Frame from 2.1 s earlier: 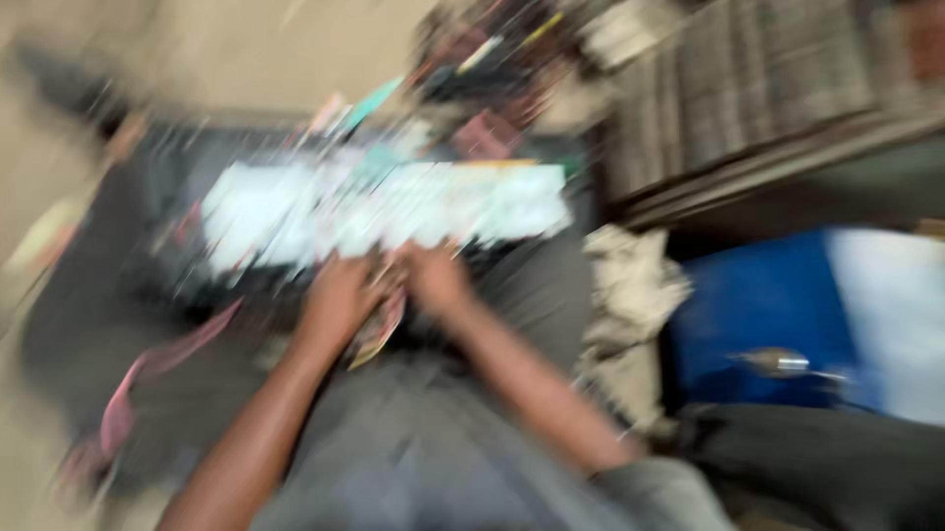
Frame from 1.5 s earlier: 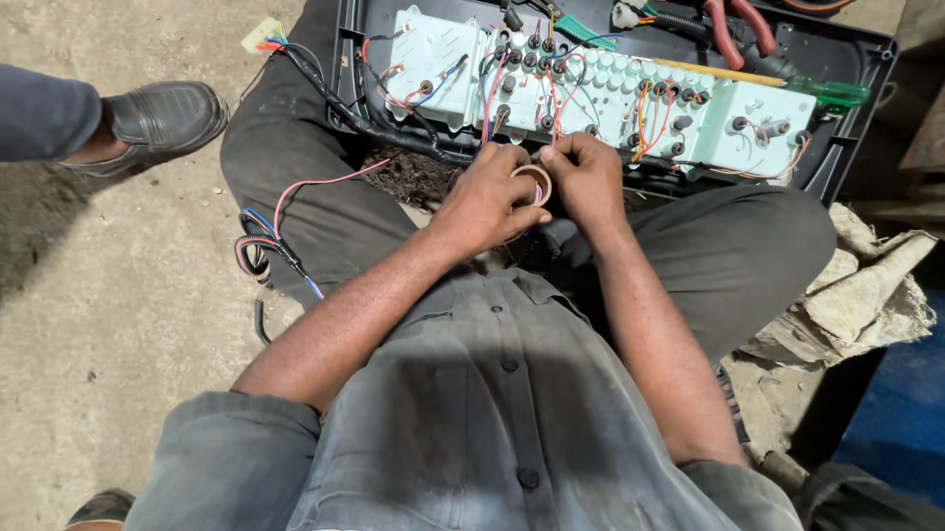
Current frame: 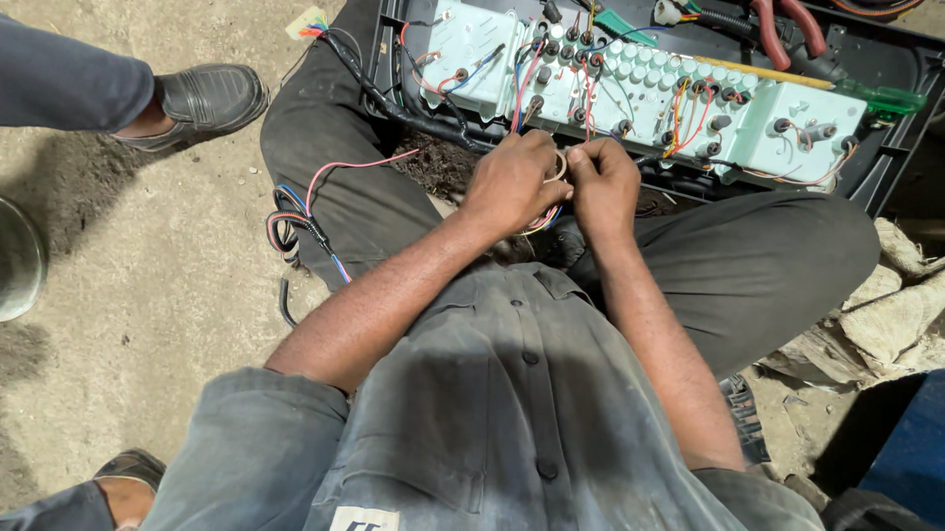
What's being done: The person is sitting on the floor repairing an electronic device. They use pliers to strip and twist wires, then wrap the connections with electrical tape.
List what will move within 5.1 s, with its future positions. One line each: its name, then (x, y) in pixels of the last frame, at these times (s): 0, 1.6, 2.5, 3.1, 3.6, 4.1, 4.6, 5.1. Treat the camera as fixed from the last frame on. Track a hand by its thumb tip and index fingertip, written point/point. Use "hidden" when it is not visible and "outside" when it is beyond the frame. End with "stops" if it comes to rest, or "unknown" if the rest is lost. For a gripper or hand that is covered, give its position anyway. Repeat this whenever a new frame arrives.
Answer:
roll of electrical tape: (551, 165) hidden hidden hidden hidden hidden (468, 4) (468, 4)
left hand: (568, 195)/(552, 164) outside (538, 175)/(539, 168) (536, 170)/(534, 169) (512, 153)/(509, 138) (559, 70)/(544, 83) (558, 126)/(552, 131) (530, 142)/(528, 131)
right hand: (574, 151)/(574, 156) (598, 187)/(599, 171) (555, 190)/(558, 179) (553, 185)/(557, 177) (553, 217)/(555, 209) (546, 228)/(549, 218) (540, 233)/(541, 221) (556, 220)/(558, 212)

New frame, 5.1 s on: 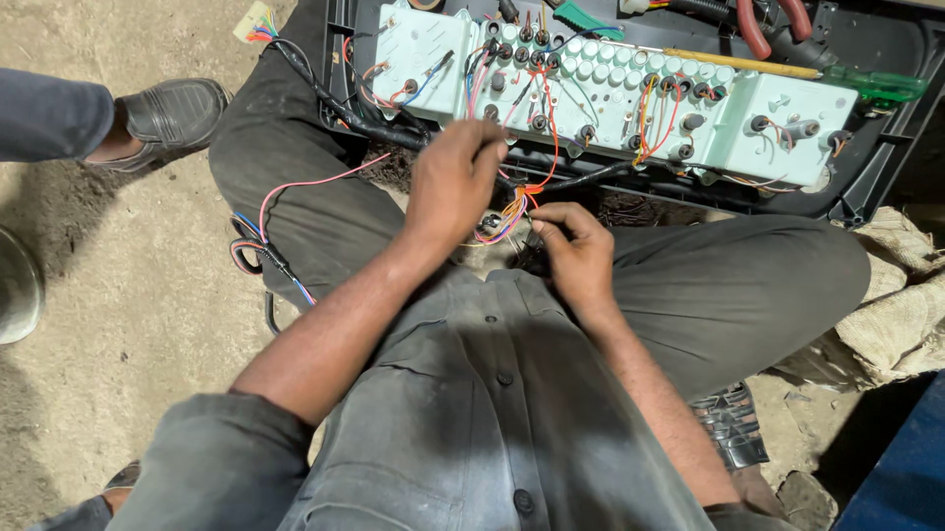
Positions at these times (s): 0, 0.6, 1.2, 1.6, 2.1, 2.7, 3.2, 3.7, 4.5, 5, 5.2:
red-handled pliers: (765, 19) (765, 19) (765, 19) (765, 19) (765, 19) (765, 19) (765, 19) (750, 5) outside (605, 215) (577, 217)
orange and multicolored panel wire bunch: (517, 207) (523, 203) (521, 188) (517, 183) (518, 182) (531, 180) (544, 186) (536, 187) (549, 197) (551, 184) (550, 178)
left hand: (499, 147)/(496, 135) (522, 205)/(522, 184) (513, 191)/(510, 182) (500, 168)/(497, 152) (497, 170)/(496, 157) (511, 189)/(515, 165) (535, 193)/(536, 180) (537, 193)/(536, 184) (548, 204)/(548, 196) (554, 187)/(557, 181) (554, 182)/(557, 176)
right hand: (537, 223)/(538, 215) (537, 205)/(527, 210) (525, 209)/(519, 210) (518, 215)/(510, 215) (520, 215)/(516, 206) (544, 165)/(546, 182) (560, 178)/(557, 189) (779, 41)/(798, 5) outside/(844, 9) (594, 240)/(588, 228) (574, 248)/(590, 222)

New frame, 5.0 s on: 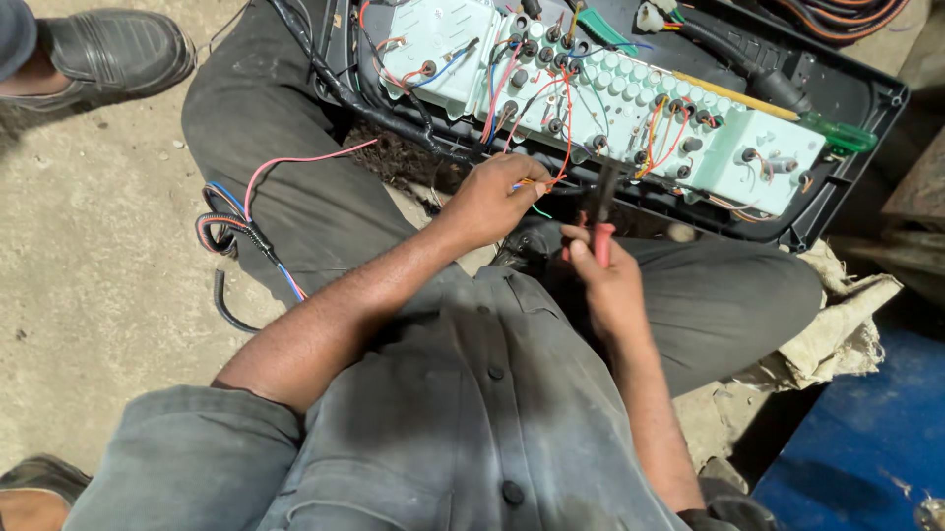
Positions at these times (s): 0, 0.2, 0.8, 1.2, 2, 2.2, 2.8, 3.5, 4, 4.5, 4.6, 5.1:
red-handled pliers: (602, 221) (575, 219) (561, 209) (562, 208) (555, 202) (558, 199) (559, 209) (580, 215) (553, 215) (546, 204) stops
left hand: (541, 187)/(543, 181) (542, 182)/(544, 176) (537, 188)/(541, 178) (536, 189)/(538, 178) (533, 187)/(531, 178) (537, 185)/(546, 174) (531, 183)/(535, 186) (517, 192)/(521, 169) (530, 188)/(534, 172) (523, 188)/(522, 177) stops
right hand: (574, 242)/(566, 229) (553, 247)/(569, 224) (540, 235)/(562, 212) (556, 243)/(563, 215) (556, 228)/(561, 211) (559, 233)/(563, 219) (577, 246)/(551, 237) (554, 271)/(542, 232) (529, 259)/(529, 225) (534, 247)/(542, 212) (535, 248)/(542, 209) (541, 236)/(548, 207)

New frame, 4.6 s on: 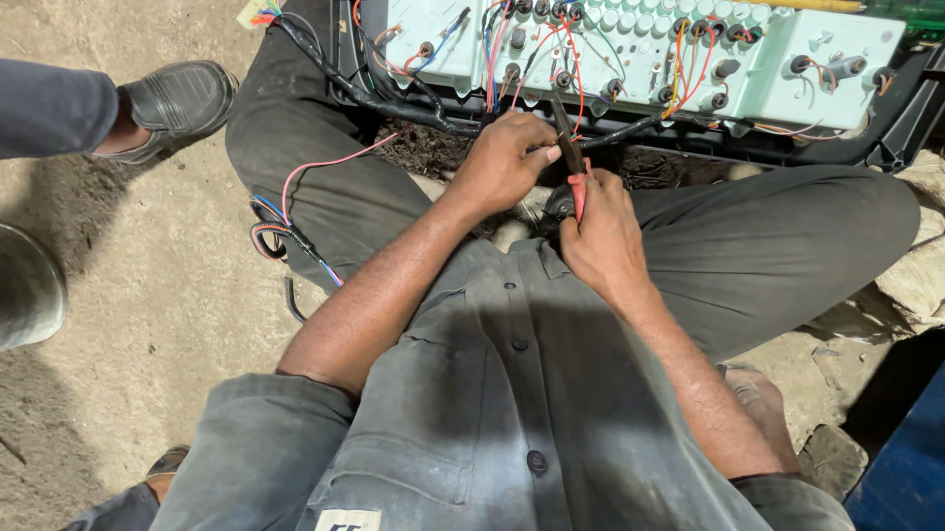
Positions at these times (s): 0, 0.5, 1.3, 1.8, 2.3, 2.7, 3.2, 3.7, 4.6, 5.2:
red-handled pliers: (574, 167) (573, 161) (576, 161) (682, 162) (660, 101) (645, 76) (646, 56) (650, 50) (623, 60) (621, 85)
left hand: (555, 154)/(549, 144) (556, 151)/(549, 143) (538, 128)/(537, 147) (572, 86)/(596, 66) (601, 17)/(605, 9) (619, 17)/(622, 8) (629, 39)/(630, 24) (634, 36)/(638, 34) outside/(611, 19) (634, 42)/(596, 33)
right hand: (576, 217)/(578, 176) (579, 204)/(584, 172) (601, 199)/(579, 181) (646, 211)/(637, 185) (642, 165)/(648, 129) (634, 138)/(652, 108) (637, 120)/(653, 103) (641, 116)/(652, 100) (646, 97)/(620, 58) (621, 104)/(614, 70)

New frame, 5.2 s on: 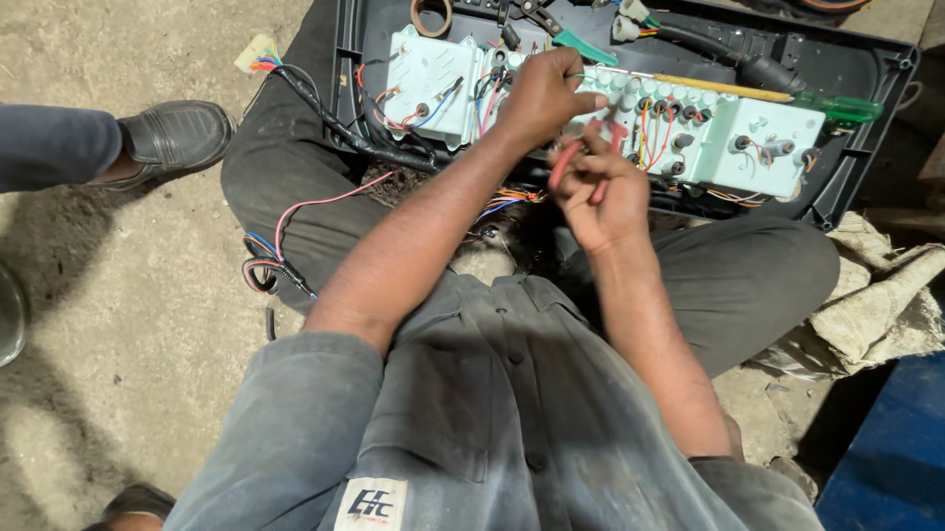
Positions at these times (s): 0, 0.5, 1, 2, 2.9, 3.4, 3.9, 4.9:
red-handled pliers: (594, 140) (681, 83) (626, 76) (613, 72) (594, 78) (690, 82) (655, 65) (655, 65)
orange and multicolored panel wire bunch: (512, 196) (512, 196) (512, 196) (512, 196) (512, 196) (512, 196) (512, 196) (524, 218)
left hand: (605, 103)/(571, 93) (587, 39)/(585, 19) (597, 60)/(604, 56) (597, 56)/(589, 65) (607, 69)/(573, 72) (544, 16)/(546, 25) (510, 168)/(506, 149) (515, 222)/(521, 209)
right hand: (594, 157)/(587, 126) (651, 145)/(649, 109) (629, 137)/(639, 100) (629, 105)/(637, 96) (607, 126)/(589, 100) (671, 125)/(668, 114) (615, 105)/(609, 99) (549, 194)/(552, 163)

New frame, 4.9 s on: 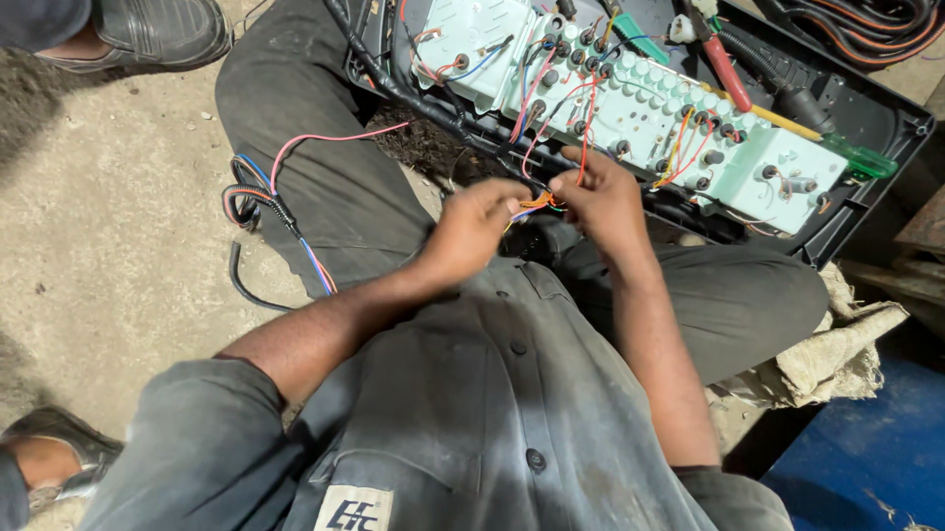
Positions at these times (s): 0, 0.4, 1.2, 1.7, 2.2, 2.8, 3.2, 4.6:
orange and multicolored panel wire bunch: (537, 202) (547, 204) (564, 195) (558, 195) (543, 189) stops
loose wire harness with pink and blue wires: (270, 198) (270, 198) (270, 198) (270, 198) (270, 198) (278, 215) (320, 156) (368, 222)
left hand: (519, 205)/(527, 192) (553, 170)/(553, 158) (555, 197)/(560, 176) (540, 204)/(558, 187) (389, 128)/(388, 100) (289, 145)/(274, 143) (294, 61)/(303, 68) (126, 125)/(116, 88)
right hand: (556, 183)/(563, 151) (585, 194)/(573, 172) (593, 183)/(590, 172) (580, 193)/(588, 175) (621, 210)/(623, 199) (532, 236)/(532, 221) (372, 184)/(356, 178) (508, 222)/(502, 211)

